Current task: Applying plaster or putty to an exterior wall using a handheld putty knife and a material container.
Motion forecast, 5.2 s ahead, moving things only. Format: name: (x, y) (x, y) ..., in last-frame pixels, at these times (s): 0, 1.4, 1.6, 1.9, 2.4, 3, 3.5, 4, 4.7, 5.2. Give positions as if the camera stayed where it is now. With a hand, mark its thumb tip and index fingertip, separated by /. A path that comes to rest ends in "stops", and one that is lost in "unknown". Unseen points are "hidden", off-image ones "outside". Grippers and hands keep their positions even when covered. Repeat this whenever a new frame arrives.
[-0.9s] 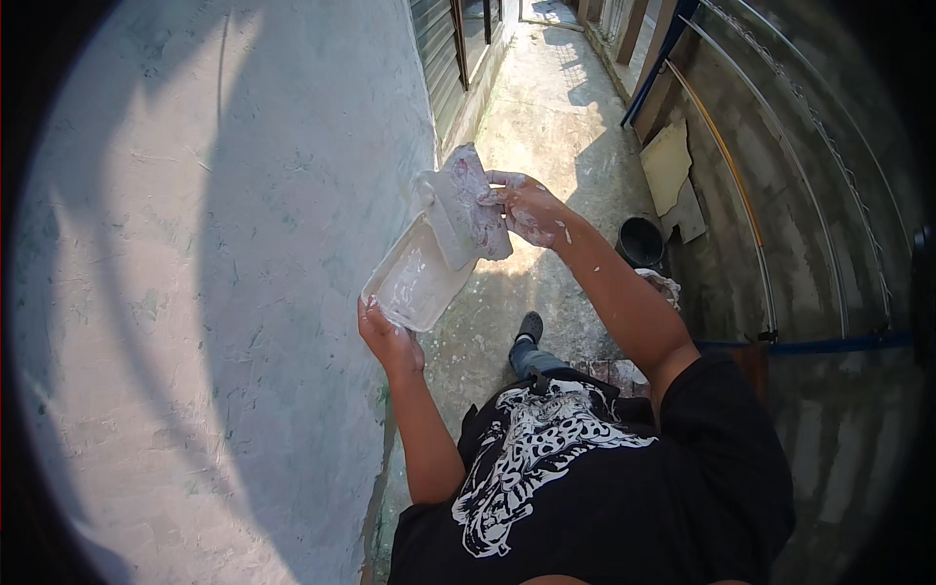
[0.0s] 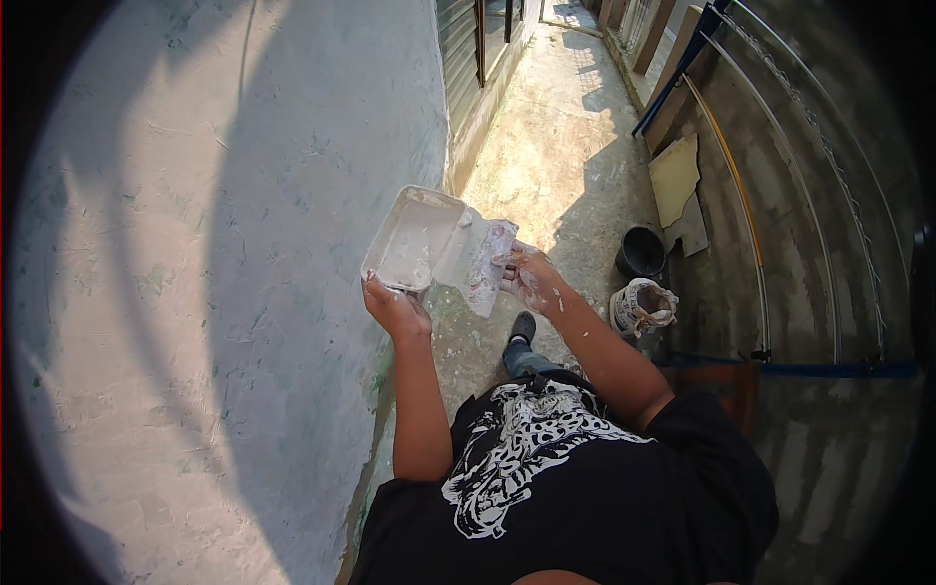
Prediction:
white rectangular plaster tray: (415, 240) (445, 245) (436, 261) (436, 268) hidden hidden (437, 288) (435, 292) stops
plaster-coated putty knife: (487, 263) (471, 209) (453, 203) (449, 222) (445, 204) (466, 205) (441, 239) (454, 206) (432, 242) (453, 211)
left hand: (370, 274)/(380, 258) (423, 250)/(428, 249) (415, 265)/(419, 264) (414, 272)/(418, 273) unknown
right hand: (496, 258)/(490, 242) (476, 214)/(477, 212) (456, 209)/(455, 209) (454, 231)/(453, 226) (448, 211)/(445, 205) (470, 211)/(468, 210) (447, 241)/(442, 239) (456, 209)/(453, 205) (434, 254)/(435, 248) (458, 218)/(455, 212)

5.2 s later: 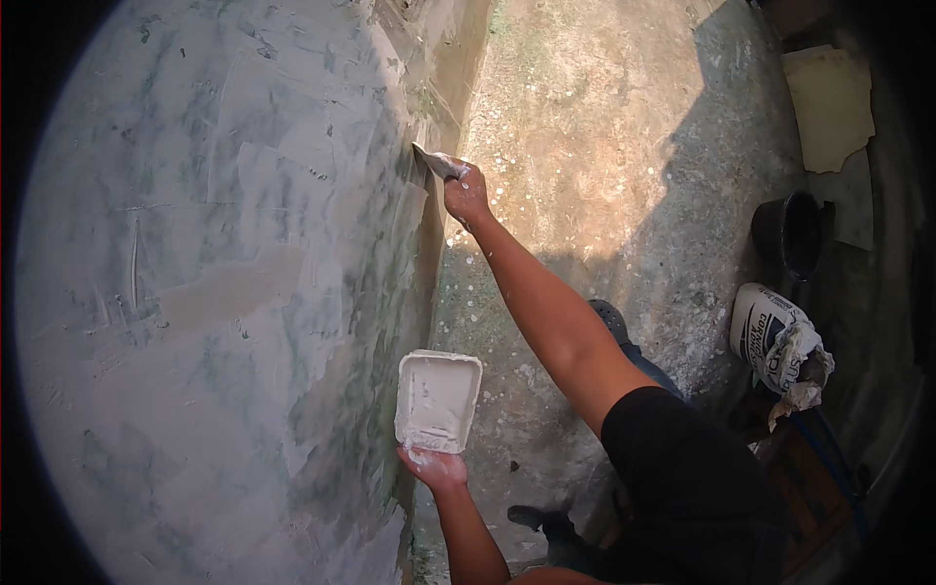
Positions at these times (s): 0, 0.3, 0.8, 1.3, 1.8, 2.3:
white rectangular plaster tray: (437, 401) (429, 407) (417, 399) (427, 400) (423, 397) (422, 387)
plaster-coated putty knife: (439, 162) (411, 288) (413, 244) (445, 214) (430, 272) (421, 279)
left hand: (399, 441)/(406, 410) (388, 448)/(398, 418) (379, 441)/(385, 412) (389, 440)/(394, 412) (388, 440)/(393, 414) (391, 428)/(393, 403)
right hand: (452, 180)/(443, 163) (429, 298)/(418, 288) (418, 266)/(417, 251) (454, 230)/(447, 217) (440, 282)/(427, 272) (438, 285)/(422, 269)

